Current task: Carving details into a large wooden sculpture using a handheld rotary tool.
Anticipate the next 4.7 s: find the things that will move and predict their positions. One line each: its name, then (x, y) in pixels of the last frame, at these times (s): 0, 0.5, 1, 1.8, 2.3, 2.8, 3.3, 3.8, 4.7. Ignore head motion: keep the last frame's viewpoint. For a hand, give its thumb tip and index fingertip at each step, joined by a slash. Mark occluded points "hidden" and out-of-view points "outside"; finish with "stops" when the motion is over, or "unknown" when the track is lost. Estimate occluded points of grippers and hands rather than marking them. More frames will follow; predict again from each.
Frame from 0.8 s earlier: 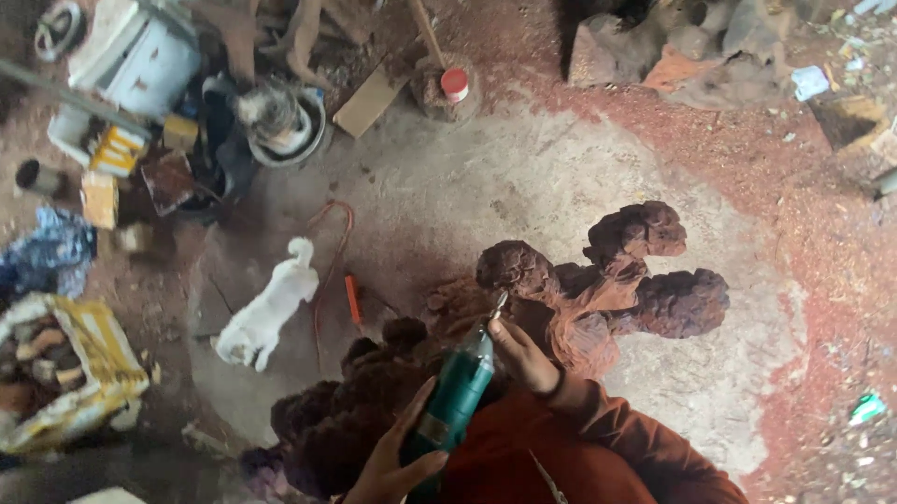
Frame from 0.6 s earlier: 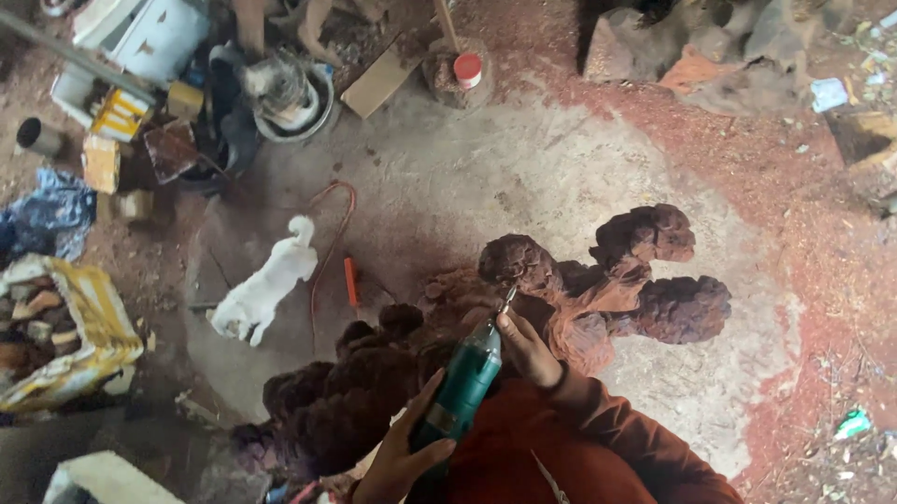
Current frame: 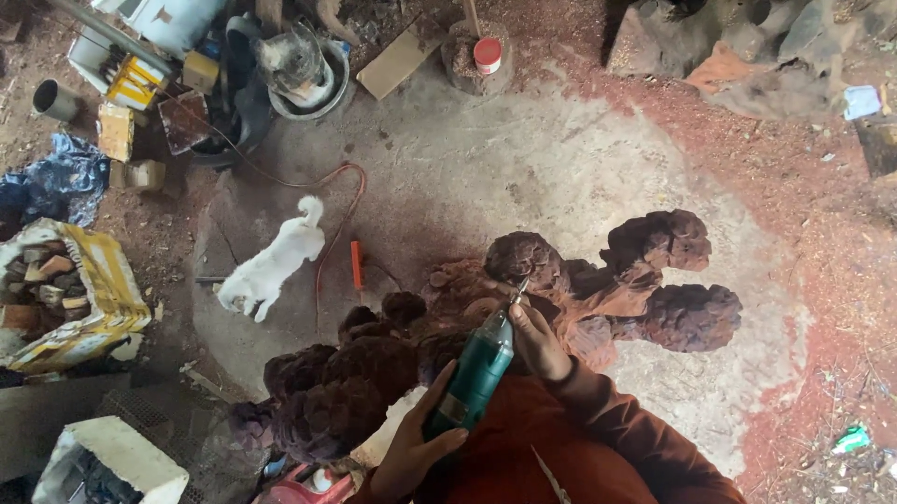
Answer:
green handheld rotary tool: (474, 378) (468, 383) (456, 385) (462, 376) (465, 376) (465, 380) (472, 378) (477, 383) (487, 378)
left hand: (466, 435)/(457, 365) (461, 438)/(452, 370) (449, 442)/(441, 373) (457, 434)/(447, 366) (462, 432)/(450, 365) (464, 434)/(450, 371) (467, 434)/(454, 369) (473, 440)/(461, 374) (486, 435)/(469, 368)
right hand: (514, 307)/(487, 284) (505, 308)/(478, 288) (487, 310)/(462, 290) (498, 304)/(474, 317) (498, 305)/(486, 319) (496, 309)/(473, 315) (502, 305)/(487, 319) (510, 311)/(491, 323) (518, 300)/(493, 311)

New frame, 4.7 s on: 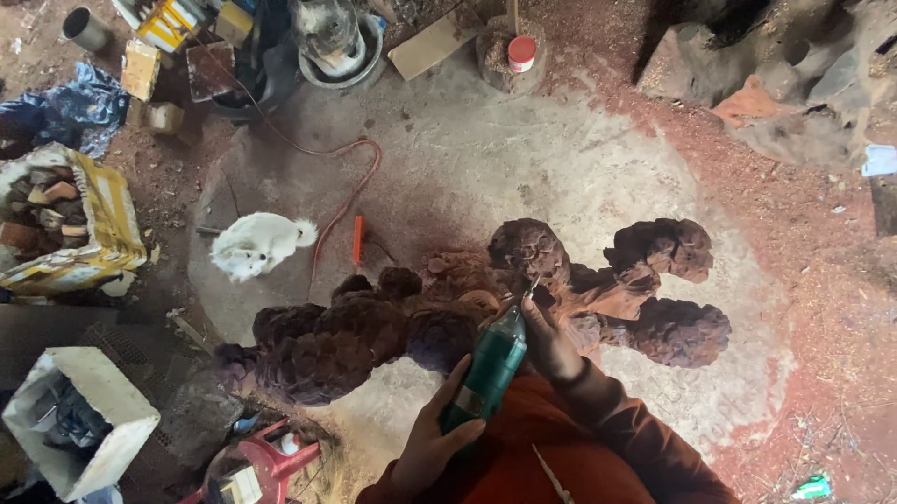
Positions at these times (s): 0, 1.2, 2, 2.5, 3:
green handheld rotary tool: (488, 374) (473, 365) (471, 363) (467, 358) (466, 366)
left hand: (480, 429)/(472, 360) (458, 416)/(456, 353) (456, 410)/(457, 349) (452, 405)/(454, 343) (463, 423)/(453, 352)
right hand: (529, 304)/(503, 311) (518, 301)/(488, 307) (517, 297)/(493, 307) (514, 292)/(489, 308) (493, 316)/(471, 323)

